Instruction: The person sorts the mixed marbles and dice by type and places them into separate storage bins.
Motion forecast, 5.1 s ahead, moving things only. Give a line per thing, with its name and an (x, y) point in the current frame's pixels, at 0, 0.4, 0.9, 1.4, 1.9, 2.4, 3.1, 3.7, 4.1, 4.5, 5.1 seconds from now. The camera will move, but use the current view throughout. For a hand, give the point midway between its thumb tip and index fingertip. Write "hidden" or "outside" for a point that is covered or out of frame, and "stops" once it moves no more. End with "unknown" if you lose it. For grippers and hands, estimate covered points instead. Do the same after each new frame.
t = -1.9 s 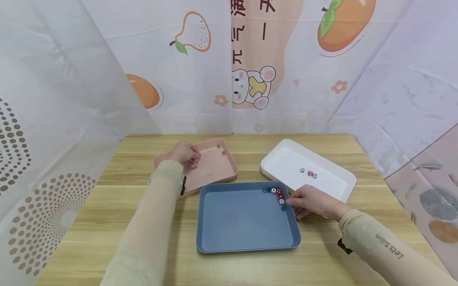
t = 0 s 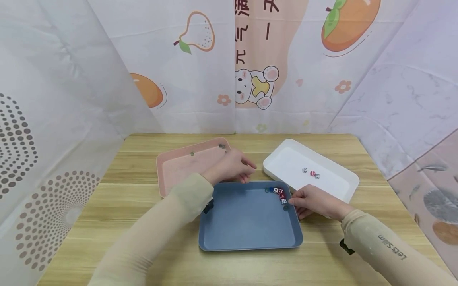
left hand: (255, 171) (262, 183) (267, 193) (268, 194) (264, 199) (262, 201) (257, 191) (241, 172) (226, 160) (213, 156) (205, 154)

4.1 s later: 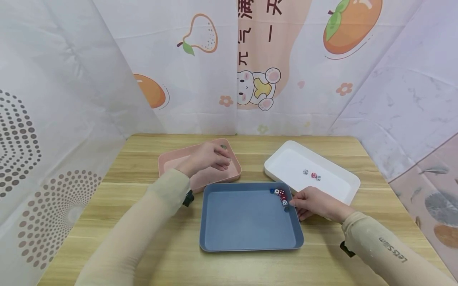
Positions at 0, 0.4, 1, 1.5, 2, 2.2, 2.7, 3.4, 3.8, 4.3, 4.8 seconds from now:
left hand: (228, 160) (215, 156) (206, 155) (204, 156) (202, 153) (203, 151) (206, 170) (199, 212) stops
right hand: (290, 211) (290, 211) (290, 211) (290, 210) (290, 210) (290, 210) (290, 210) (290, 211) (291, 200) (284, 207) (284, 207)

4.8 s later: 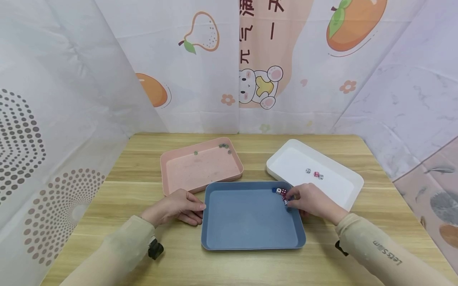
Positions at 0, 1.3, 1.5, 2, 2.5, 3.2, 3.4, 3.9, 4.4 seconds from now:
white die: (286, 202) (291, 192) (295, 186) (303, 169) (301, 160) (299, 166) stops
right hand: (286, 206) (291, 196) (297, 190) (304, 174) (301, 163) (300, 169) (300, 170) (302, 170) (295, 176)

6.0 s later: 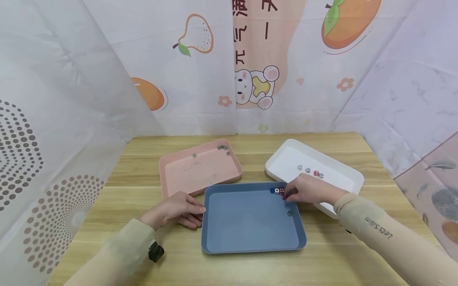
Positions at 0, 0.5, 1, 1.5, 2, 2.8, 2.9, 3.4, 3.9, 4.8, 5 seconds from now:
red die: (285, 195) (285, 195) (285, 194) (284, 193) (282, 192) (295, 168) (298, 165) (308, 158) (313, 163) stops
right hand: (285, 202) (285, 202) (285, 200) (283, 199) (282, 196) (297, 172) (299, 170) (309, 163) (314, 168) (316, 162) (310, 162)

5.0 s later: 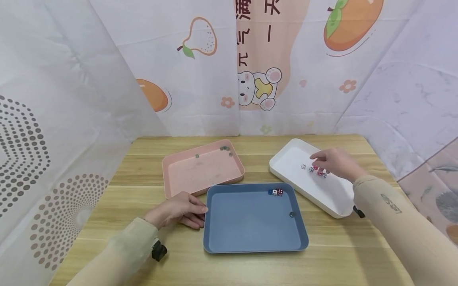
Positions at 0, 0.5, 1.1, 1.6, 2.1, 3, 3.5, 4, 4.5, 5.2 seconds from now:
red die: (280, 191) (280, 191) (280, 191) (280, 192) (280, 192) (282, 194) (282, 190) (297, 175) (317, 169) (316, 172)
right hand: (312, 164) (293, 178) (285, 192) (281, 197) (280, 196) (281, 199) (282, 194) (297, 179) (316, 173) (315, 177)

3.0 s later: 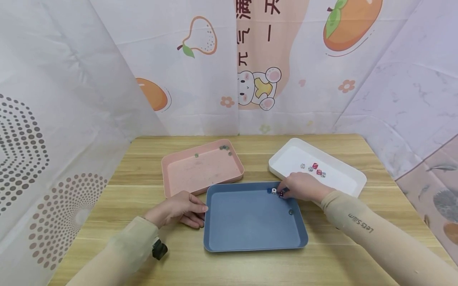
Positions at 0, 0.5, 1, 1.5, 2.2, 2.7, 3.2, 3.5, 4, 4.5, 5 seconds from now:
red die: (281, 193) (282, 190) (296, 174) (316, 168) (316, 172) (314, 174) stops
right hand: (280, 198) (281, 193) (297, 178) (315, 173) (314, 176) (314, 179) (313, 175) (309, 177) (298, 185) (290, 205) (289, 215)

